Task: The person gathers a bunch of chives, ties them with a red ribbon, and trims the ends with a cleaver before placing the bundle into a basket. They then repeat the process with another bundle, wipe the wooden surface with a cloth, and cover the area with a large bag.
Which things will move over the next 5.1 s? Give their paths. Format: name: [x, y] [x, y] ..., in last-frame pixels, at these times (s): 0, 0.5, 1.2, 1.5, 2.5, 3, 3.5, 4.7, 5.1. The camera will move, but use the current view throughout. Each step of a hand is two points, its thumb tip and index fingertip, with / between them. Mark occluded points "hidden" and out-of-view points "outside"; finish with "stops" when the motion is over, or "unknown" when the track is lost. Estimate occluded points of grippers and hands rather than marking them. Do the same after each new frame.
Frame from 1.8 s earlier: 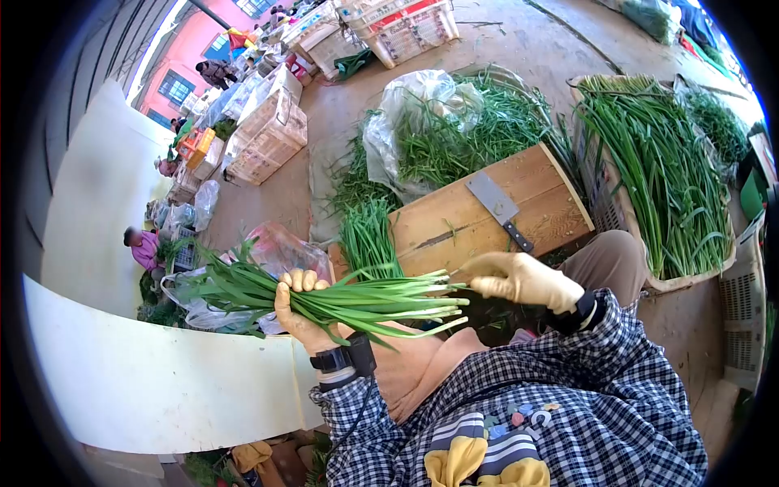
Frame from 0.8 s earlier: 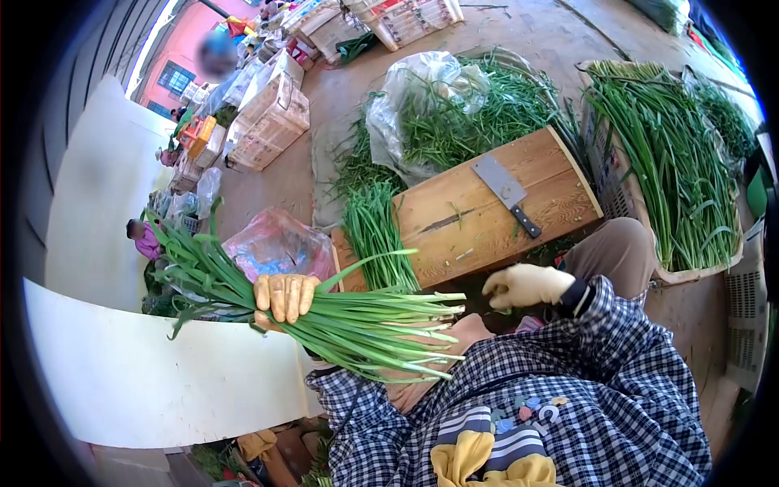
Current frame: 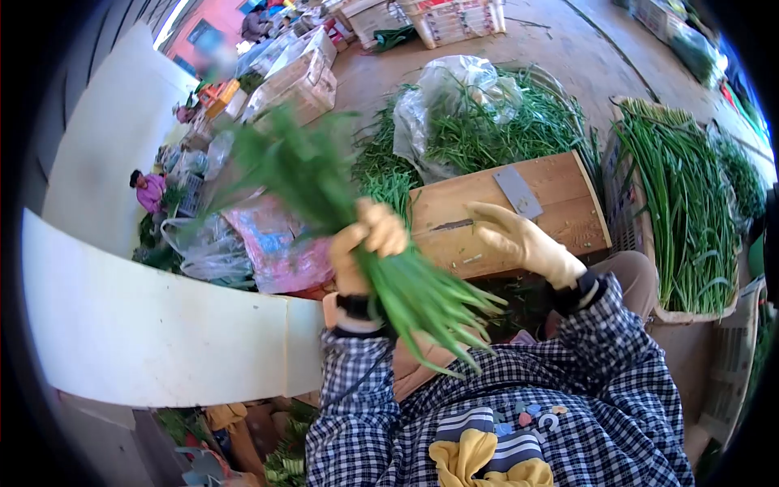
bunch of green chives: [363, 231] [418, 212] [425, 219] [419, 219] [415, 216] [404, 208] [409, 217] [427, 202] [438, 205]
left hand: [360, 221]/[367, 222] [414, 170]/[420, 177] [371, 225]/[353, 239] [389, 225]/[363, 236] [392, 235]/[357, 242] [418, 255]/[382, 241] [412, 242]/[371, 241] [427, 220]/[396, 200] [534, 255]/[524, 214]
right hand: [486, 236]/[480, 211] [451, 261]/[452, 241] [457, 244]/[465, 238] [420, 304]/[432, 305] [473, 214]/[469, 200] [423, 250]/[434, 230] [434, 309]/[436, 303] [675, 270]/[679, 268] [659, 283]/[674, 290]

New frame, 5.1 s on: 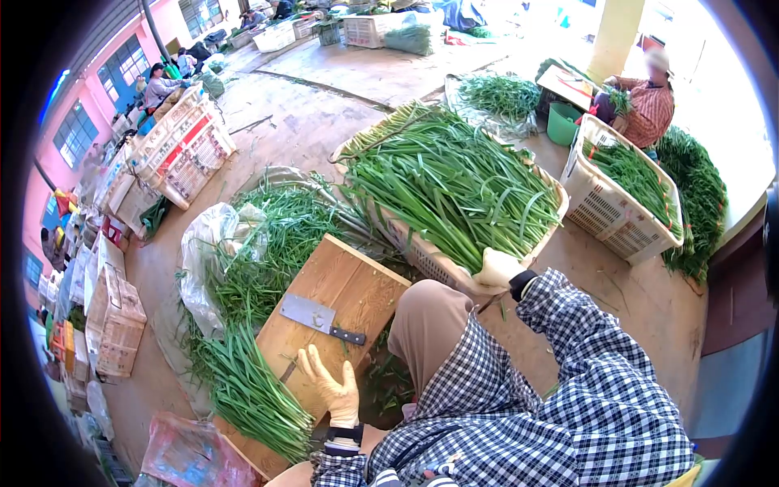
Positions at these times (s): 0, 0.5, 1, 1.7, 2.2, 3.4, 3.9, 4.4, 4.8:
bunch of green chives: [436, 219] [433, 223] [435, 220] [443, 219] [441, 237] [418, 236] [357, 264] [289, 310] [205, 364]
left hand: [345, 363]/[308, 345] [358, 361]/[326, 341] [353, 360]/[326, 340] [442, 264]/[425, 248] [457, 268]/[461, 271] [420, 281]/[429, 281] [363, 338]/[382, 327] [354, 420]/[348, 401] [277, 443]/[228, 396]
right hand: [472, 273]/[492, 259] [472, 274]/[486, 274] [464, 274]/[483, 269] [479, 256]/[484, 260] [482, 294]/[480, 270] [472, 245]/[470, 232] [466, 281]/[471, 227] [297, 315]/[278, 310] [235, 413]/[219, 390]

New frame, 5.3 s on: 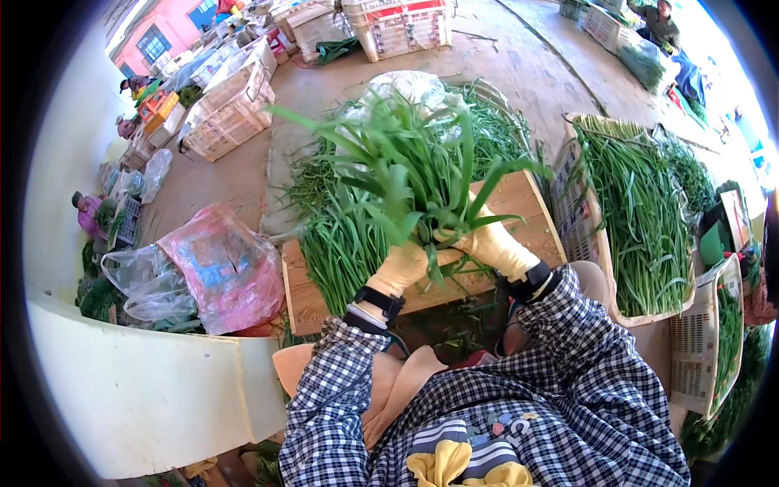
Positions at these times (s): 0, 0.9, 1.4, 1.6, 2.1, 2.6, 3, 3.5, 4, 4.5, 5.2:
bunch of green chives: [426, 189] [323, 253] [272, 332] [235, 384] [293, 354] [312, 377] [310, 361] [305, 367] [307, 369] [308, 377] [308, 382]
left hand: [457, 252]/[452, 217] [339, 237]/[336, 225] [266, 349]/[275, 340] [215, 381]/[227, 377] [243, 338]/[255, 333] [249, 367]/[253, 353] [247, 378]/[257, 362] [250, 388]/[256, 373] [252, 389]/[258, 374] [249, 393]/[254, 384] [247, 390]/[255, 382]
right hand: [438, 231]/[436, 193] [438, 322]/[425, 256] [440, 329]/[445, 316] [457, 334]/[457, 307] [399, 363]/[373, 350] [454, 370]/[436, 365] [459, 357]/[449, 335] [380, 357]/[376, 356] [383, 354]/[380, 362] [447, 334]/[454, 321] [392, 334]/[396, 327]

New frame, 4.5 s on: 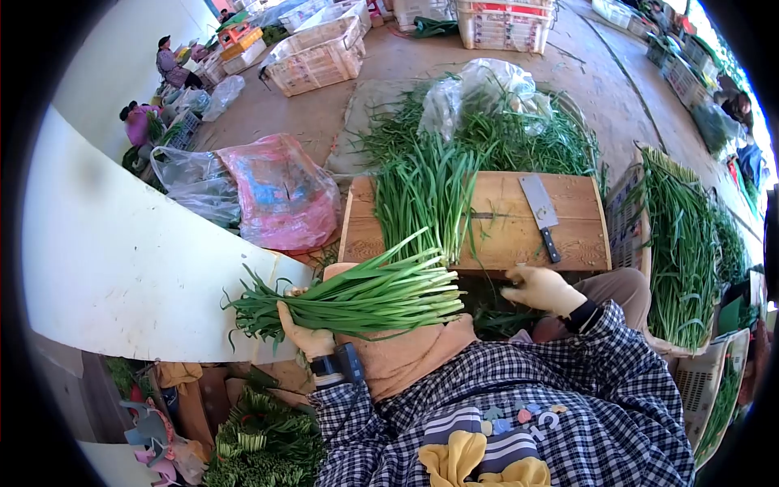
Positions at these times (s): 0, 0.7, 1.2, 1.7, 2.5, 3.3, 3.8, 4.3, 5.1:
bunch of green chives: [351, 300] [353, 300] [350, 301] [341, 300] [408, 200] [424, 204] stops
left hand: [280, 299]/[290, 292] [281, 294]/[293, 287] [281, 296]/[293, 284] [281, 302]/[289, 291] [388, 150]/[402, 150] [443, 210]/[404, 179] [430, 196]/[390, 172] [441, 212]/[404, 185] [412, 198]/[380, 213]
right hand: [504, 292]/[510, 284] [459, 271]/[460, 270] [473, 287]/[461, 276] [443, 271]/[434, 280] [483, 247]/[469, 235] [447, 238]/[456, 225] [450, 274]/[448, 270] [433, 283]/[436, 281] [465, 233]/[463, 234]

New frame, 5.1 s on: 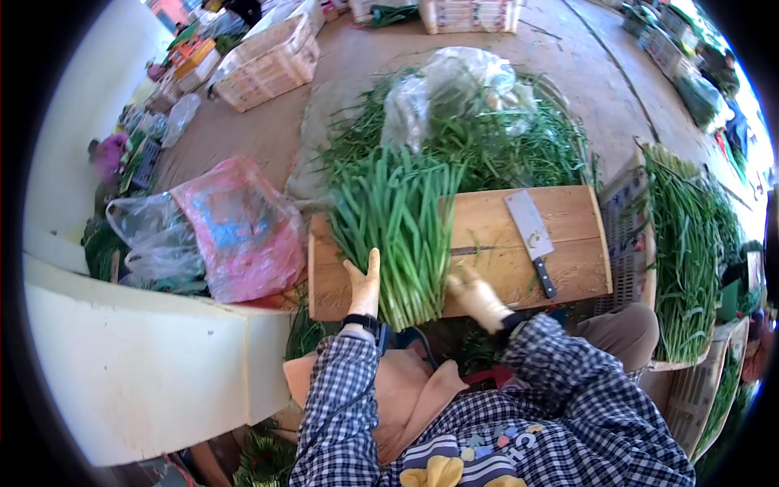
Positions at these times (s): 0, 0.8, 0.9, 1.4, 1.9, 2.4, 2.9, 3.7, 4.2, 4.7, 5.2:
bunch of green chives: hidden hidden hidden hidden hidden [675, 303] [680, 298] [671, 315] [712, 376] [623, 305] [521, 266]
left hand: [377, 248]/[346, 259] [412, 253]/[369, 231] [449, 265]/[416, 232] [540, 333]/[539, 295] [537, 342]/[537, 310] [539, 340]/[539, 310] [535, 340]/[535, 312] [529, 341]/[527, 316] [552, 335]/[554, 310] [600, 370]/[611, 333] [567, 261]/[572, 240]
right hand: [444, 280]/[443, 278] [689, 326]/[696, 311] [695, 334]/[701, 324] [681, 347]/[686, 350] [672, 347]/[679, 342] [656, 348]/[673, 342] [678, 346]/[684, 337] [660, 385]/[665, 374] [691, 464]/[698, 451] [635, 446]/[631, 431] [588, 363]/[606, 302]

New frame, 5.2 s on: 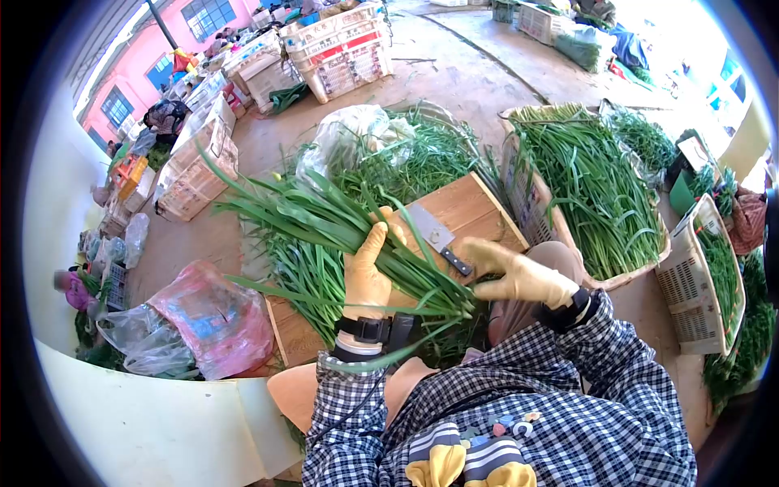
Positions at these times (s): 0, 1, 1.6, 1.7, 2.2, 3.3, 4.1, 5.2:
bunch of green chives: [353, 237] [300, 270] [242, 338] [244, 346] [258, 358] [261, 364] [271, 354] [276, 355]
left hand: [380, 221]/[387, 208] [318, 238]/[323, 236] [192, 327]/[206, 320] [188, 336]/[201, 329] [193, 357]/[206, 350] [248, 376]/[262, 363] [198, 367]/[215, 366] [199, 366]/[212, 367]
right hand: [478, 295]/[468, 243] [409, 299]/[408, 273] [437, 338]/[433, 320] [418, 327]/[415, 307] [405, 353]/[401, 352] [379, 320]/[380, 330] [387, 346]/[385, 358] [434, 316]/[435, 305]

